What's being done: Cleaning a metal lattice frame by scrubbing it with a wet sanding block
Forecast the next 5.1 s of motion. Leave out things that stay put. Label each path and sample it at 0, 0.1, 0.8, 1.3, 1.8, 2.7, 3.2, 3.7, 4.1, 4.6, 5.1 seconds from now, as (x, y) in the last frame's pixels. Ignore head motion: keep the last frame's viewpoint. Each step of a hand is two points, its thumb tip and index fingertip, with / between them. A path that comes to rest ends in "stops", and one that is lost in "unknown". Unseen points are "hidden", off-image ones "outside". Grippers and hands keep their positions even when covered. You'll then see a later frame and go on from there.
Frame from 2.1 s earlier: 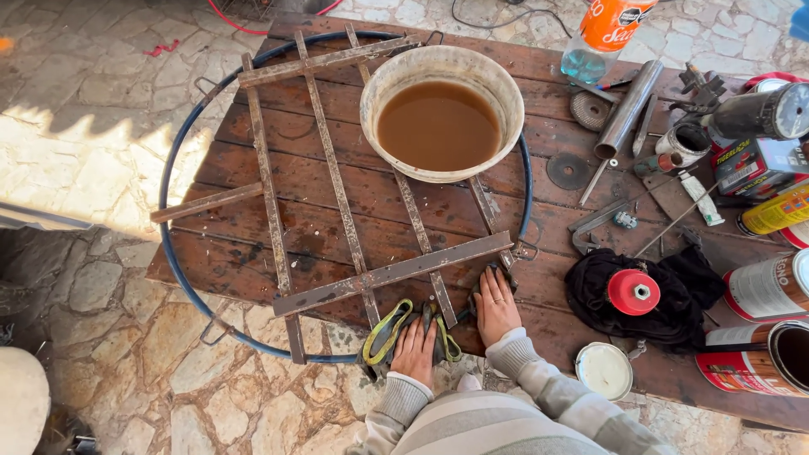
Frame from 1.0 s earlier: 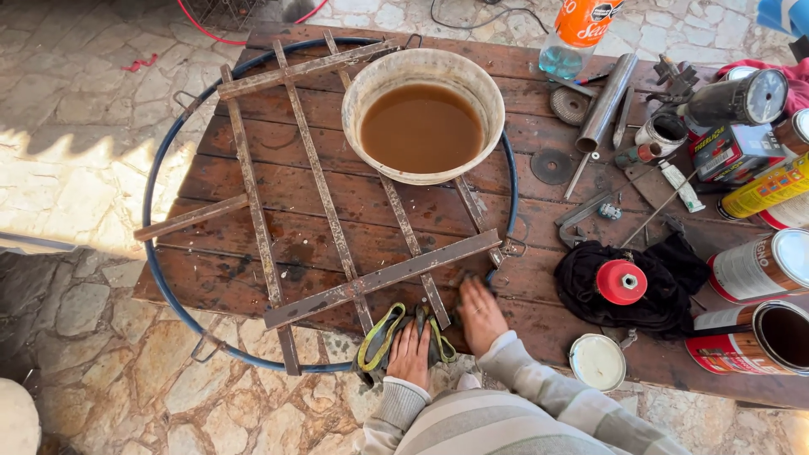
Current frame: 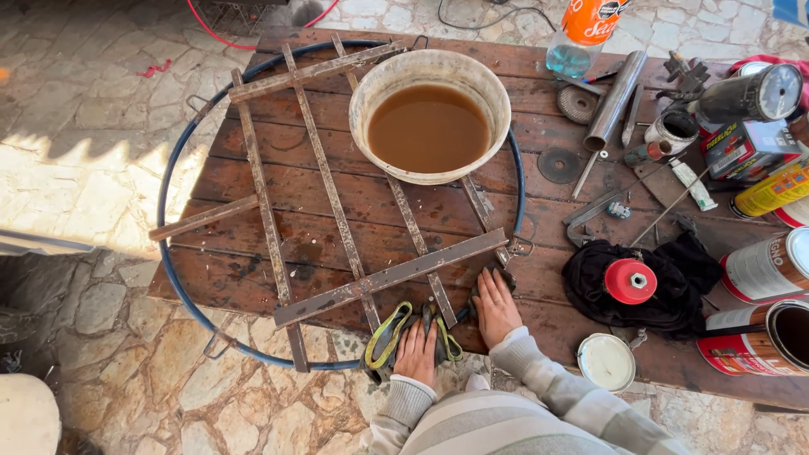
black sanding pad: (494, 278) (476, 294) (489, 282) (490, 276) (494, 274) (479, 293) (472, 291) (479, 288) (490, 279) (489, 283) (479, 288)
right hand: (475, 297)/(479, 274) (460, 315)/(459, 292) (471, 306)/(469, 286) (473, 295)/(477, 272) (477, 294)/(482, 270) (462, 315)/(459, 291) (463, 316)/(457, 299) (468, 311)/(464, 299) (475, 298)/(472, 281) (473, 298)/(474, 277) (471, 311)/(460, 303)

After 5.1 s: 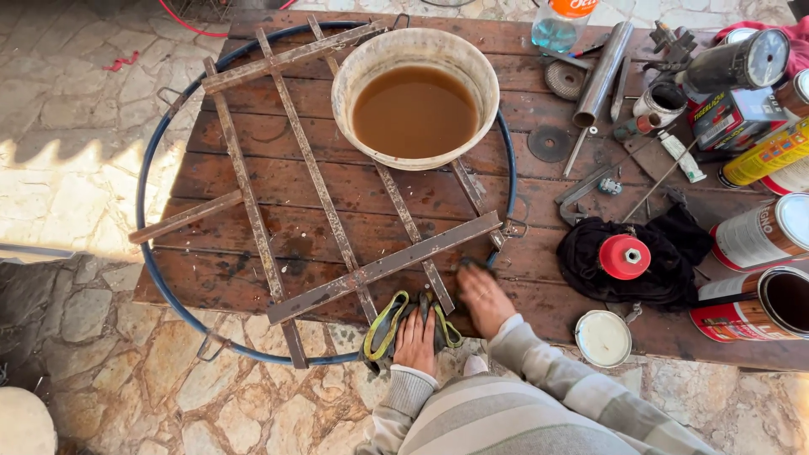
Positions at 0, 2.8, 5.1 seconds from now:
black sanding pad: (473, 273) (519, 134) (431, 106)
right hand: (465, 297)/(454, 289) (546, 128)/(527, 110) (436, 94)/(433, 81)

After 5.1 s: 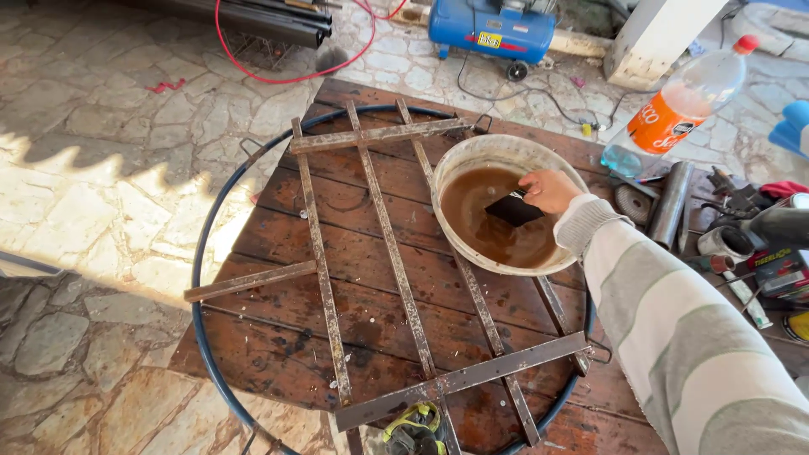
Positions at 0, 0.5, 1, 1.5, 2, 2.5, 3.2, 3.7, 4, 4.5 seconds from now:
black sanding pad: (514, 209) (552, 232) (621, 403) (567, 412) (554, 402) (550, 403) (554, 408) (546, 412) (554, 413) (558, 405)
dark rag with yellow-green trim: hidden (441, 436) (436, 443) outside (440, 449) stops
right hand: (524, 199)/(520, 185) (573, 228)/(570, 218) (634, 406)/(631, 387) (556, 428)/(565, 398) (551, 417)/(549, 388) (536, 415)/(540, 389) (543, 413)/(552, 390) (537, 416)/(549, 392) stops

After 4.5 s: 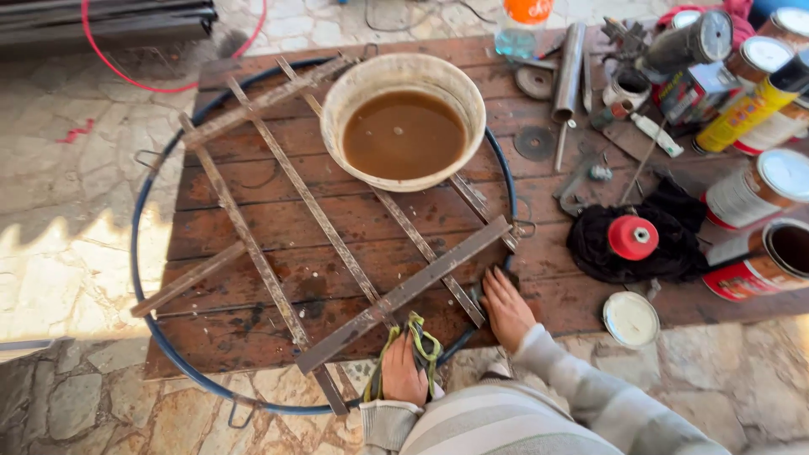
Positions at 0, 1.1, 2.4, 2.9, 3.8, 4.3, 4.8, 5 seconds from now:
black sanding pad: (494, 282) (494, 284) (501, 285) (500, 293) (511, 293) (500, 314) (496, 316) (500, 309)
right hand: (482, 300)/(482, 276) (488, 296)/(482, 272) (491, 302)/(487, 283) (495, 311)/(489, 288) (503, 343)/(505, 283) (495, 359)/(491, 292) stops

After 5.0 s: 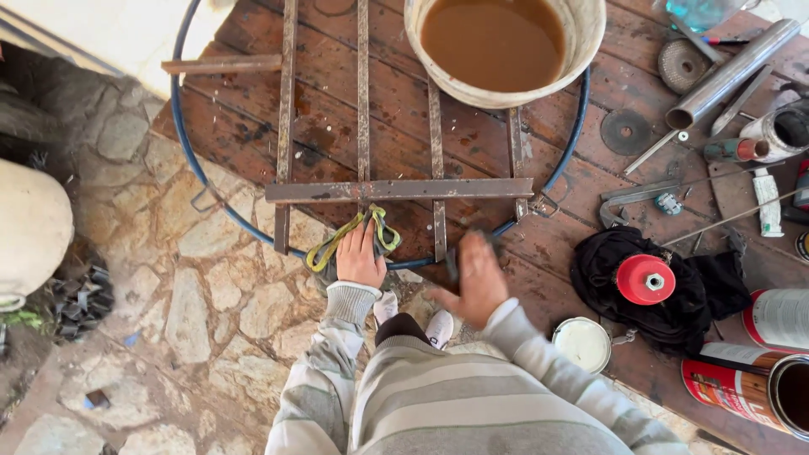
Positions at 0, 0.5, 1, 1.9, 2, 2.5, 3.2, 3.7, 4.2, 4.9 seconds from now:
black sanding pad: (465, 254) (469, 255) (472, 249) (475, 240) (471, 240) (491, 232) (489, 231) (496, 231) (492, 234) (473, 234)
right hand: (427, 294)/(465, 236) (428, 298)/(472, 237) (425, 299)/(472, 235) (415, 278)/(467, 227) (408, 274)/(469, 227) (472, 242)/(489, 219) (467, 229)/(495, 225) (471, 235)/(490, 222) (472, 229)/(498, 225) (449, 243)/(470, 229)

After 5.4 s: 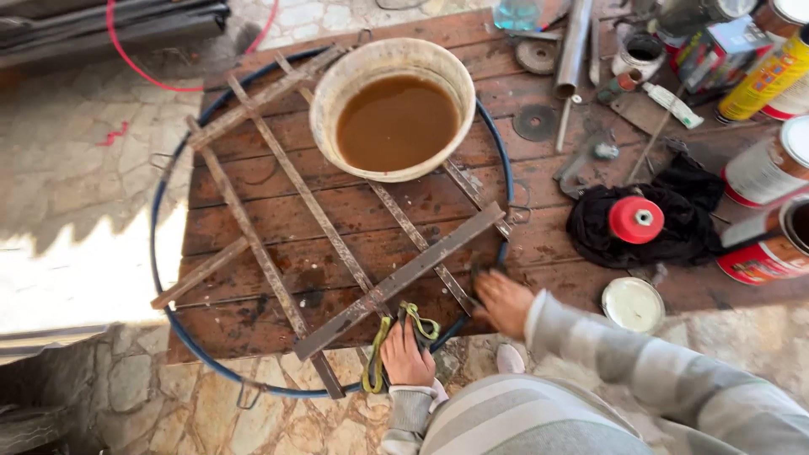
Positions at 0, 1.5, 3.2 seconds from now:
black sanding pad: (483, 277) (504, 263) (598, 245)
dark rag with yellow-green trim: (398, 343) (399, 349) (481, 296)
left hand: (427, 347)/(407, 317) (426, 349)/(409, 318) (521, 294)/(520, 261)
right hand: (474, 305)/(478, 281) (498, 297)/(485, 276) (608, 264)/(627, 231)

